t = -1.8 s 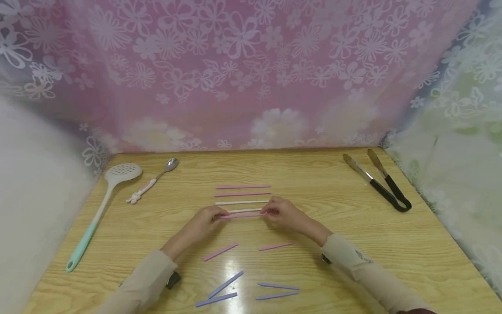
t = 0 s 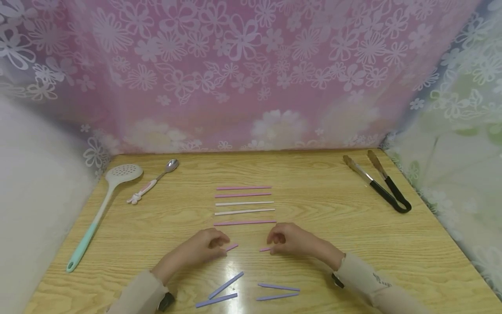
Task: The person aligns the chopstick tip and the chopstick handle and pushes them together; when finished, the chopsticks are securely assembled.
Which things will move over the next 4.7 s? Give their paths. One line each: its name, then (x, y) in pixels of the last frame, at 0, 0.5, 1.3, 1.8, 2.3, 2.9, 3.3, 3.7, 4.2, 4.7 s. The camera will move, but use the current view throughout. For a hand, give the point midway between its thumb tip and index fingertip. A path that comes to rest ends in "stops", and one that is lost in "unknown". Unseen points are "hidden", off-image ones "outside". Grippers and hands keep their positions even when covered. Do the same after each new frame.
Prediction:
pink chopstick handle: (227, 249) (225, 249) (233, 240) (233, 240) (233, 240) (233, 236) stops
pink chopstick tip: (269, 249) (270, 249) (260, 239) (259, 237) (260, 237) (260, 232) stops
left hand: (234, 246) (234, 248) (241, 241) (242, 242) (241, 241) (241, 237) (243, 234) (243, 235) (240, 233) (232, 234)
right hand: (275, 248) (276, 249) (264, 239) (265, 239) (264, 238) (263, 234) (263, 233) (263, 232) (265, 229) (269, 231)

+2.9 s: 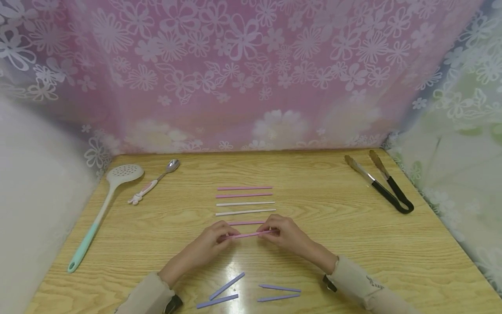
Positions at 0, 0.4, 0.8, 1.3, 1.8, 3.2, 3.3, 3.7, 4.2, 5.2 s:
blue chopstick handle: (227, 285) (227, 285) (227, 285) (227, 285) (227, 285) (227, 285) (227, 285) (227, 285) (227, 285) (234, 262)
blue chopstick tip: (280, 288) (280, 288) (280, 288) (280, 288) (280, 288) (280, 288) (280, 288) (280, 288) (280, 288) (268, 262)
left hand: (242, 237) (244, 235) (244, 235) (241, 233) (233, 234) (231, 233) (232, 235) (237, 261) (238, 282) (241, 264)
right hand: (264, 235) (264, 233) (264, 233) (266, 230) (270, 231) (271, 232) (271, 232) (269, 263) (272, 284) (270, 264)

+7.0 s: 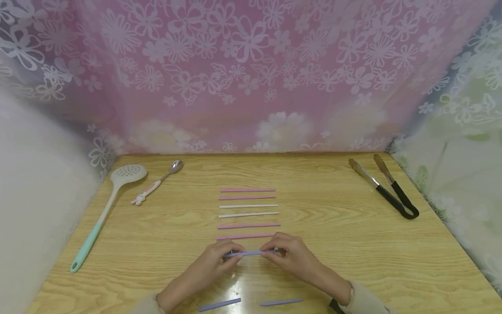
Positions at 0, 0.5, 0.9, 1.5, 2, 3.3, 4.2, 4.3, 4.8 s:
blue chopstick handle: (220, 304) (220, 304) (220, 304) (220, 304) (220, 304) (225, 303) (235, 270) (235, 271) (234, 262)
blue chopstick tip: (282, 303) (282, 303) (282, 303) (282, 303) (282, 303) (274, 304) (268, 272) (268, 271) (268, 257)
left hand: (249, 254) (241, 250) (237, 252) (237, 257) (237, 256) (235, 303) (247, 273) (248, 272) (247, 262)
right hand: (267, 254) (273, 249) (274, 249) (274, 252) (275, 253) (282, 302) (273, 273) (273, 271) (274, 259)

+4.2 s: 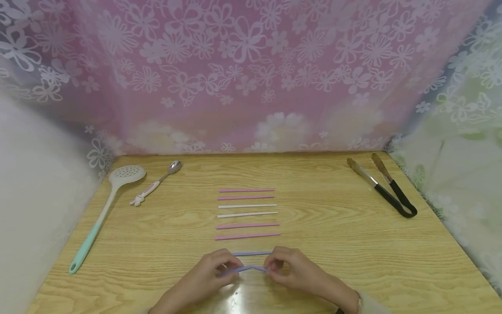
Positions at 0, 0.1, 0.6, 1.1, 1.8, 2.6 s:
blue chopstick tip: (267, 271) (267, 270) (266, 257) (266, 259) (268, 269) (266, 263)
left hand: (246, 272) (247, 271) (245, 262) (245, 264) (250, 271) (240, 271)
right hand: (272, 272) (272, 270) (272, 259) (272, 259) (273, 269) (274, 264)

